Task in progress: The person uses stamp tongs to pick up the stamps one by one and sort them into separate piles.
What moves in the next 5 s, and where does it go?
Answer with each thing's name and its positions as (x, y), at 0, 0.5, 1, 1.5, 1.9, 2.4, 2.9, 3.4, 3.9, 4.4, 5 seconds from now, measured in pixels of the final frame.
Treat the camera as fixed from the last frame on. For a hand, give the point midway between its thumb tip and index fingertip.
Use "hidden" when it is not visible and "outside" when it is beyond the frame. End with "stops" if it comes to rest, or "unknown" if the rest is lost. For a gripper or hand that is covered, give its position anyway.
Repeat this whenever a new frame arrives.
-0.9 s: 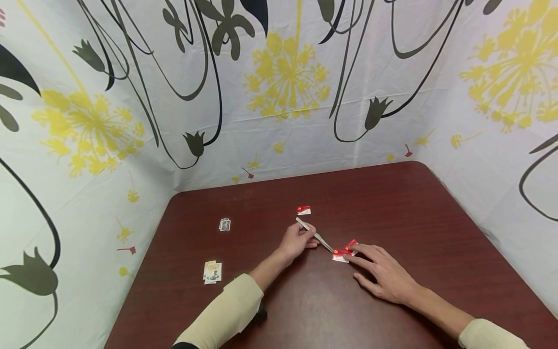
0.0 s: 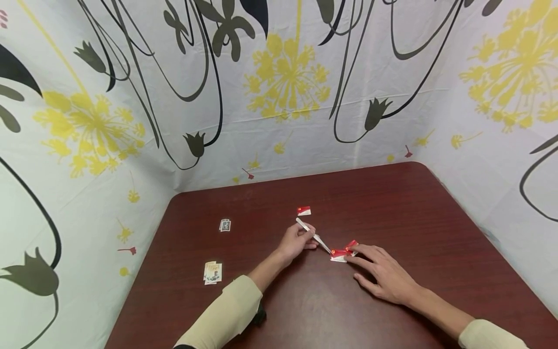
metal stamp tongs: (315, 236) (310, 231) (294, 211) (285, 201) (285, 199) (284, 198) (284, 199) (315, 224) (323, 231) (325, 233) (327, 233)
red and white stamp: (339, 256) (334, 249) (318, 224) (308, 213) (306, 210) stops
left hand: (320, 232) (316, 227) (299, 208) (290, 198) (290, 195) (288, 194) (287, 196) (319, 217) (327, 225) (330, 227) (333, 229)
right hand: (355, 267) (355, 266) (355, 265) (356, 265) (356, 266) (356, 266) (356, 265) (356, 264) (359, 260) (363, 255) (363, 257)

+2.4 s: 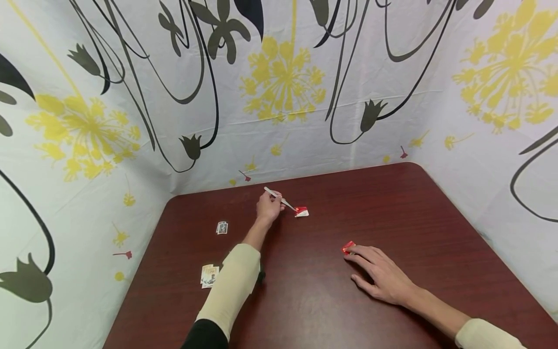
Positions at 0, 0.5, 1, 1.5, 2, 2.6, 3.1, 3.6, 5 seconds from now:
metal stamp tongs: (281, 200) (281, 200) (312, 225) (320, 232) (322, 234) (324, 234) (323, 233) (322, 232) (297, 211)
red and white stamp: (349, 247) (349, 247) (349, 247) (349, 247) (349, 247) (349, 247) (349, 248) (349, 247) (323, 219)
left hand: (285, 195) (284, 197) (316, 219) (324, 226) (326, 228) (329, 230) (329, 229) (328, 228) (302, 208)
right hand: (353, 266) (353, 266) (353, 264) (356, 260) (360, 256) (360, 257) stops

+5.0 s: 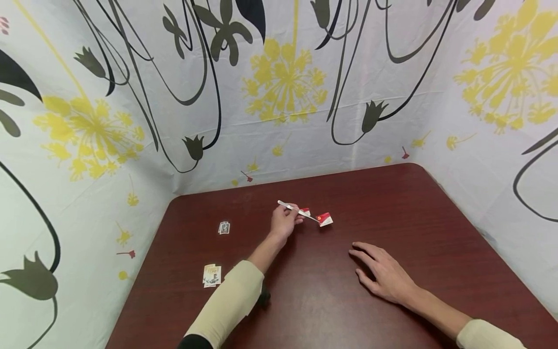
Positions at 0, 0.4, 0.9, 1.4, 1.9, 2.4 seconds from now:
metal stamp tongs: (298, 211) (284, 202) (281, 203) (277, 205) (280, 236) (283, 243)
red and white stamp: (324, 219) (309, 210) (303, 213) stops
left hand: (303, 208) (289, 199) (284, 199) (280, 202) (286, 229) (288, 238)

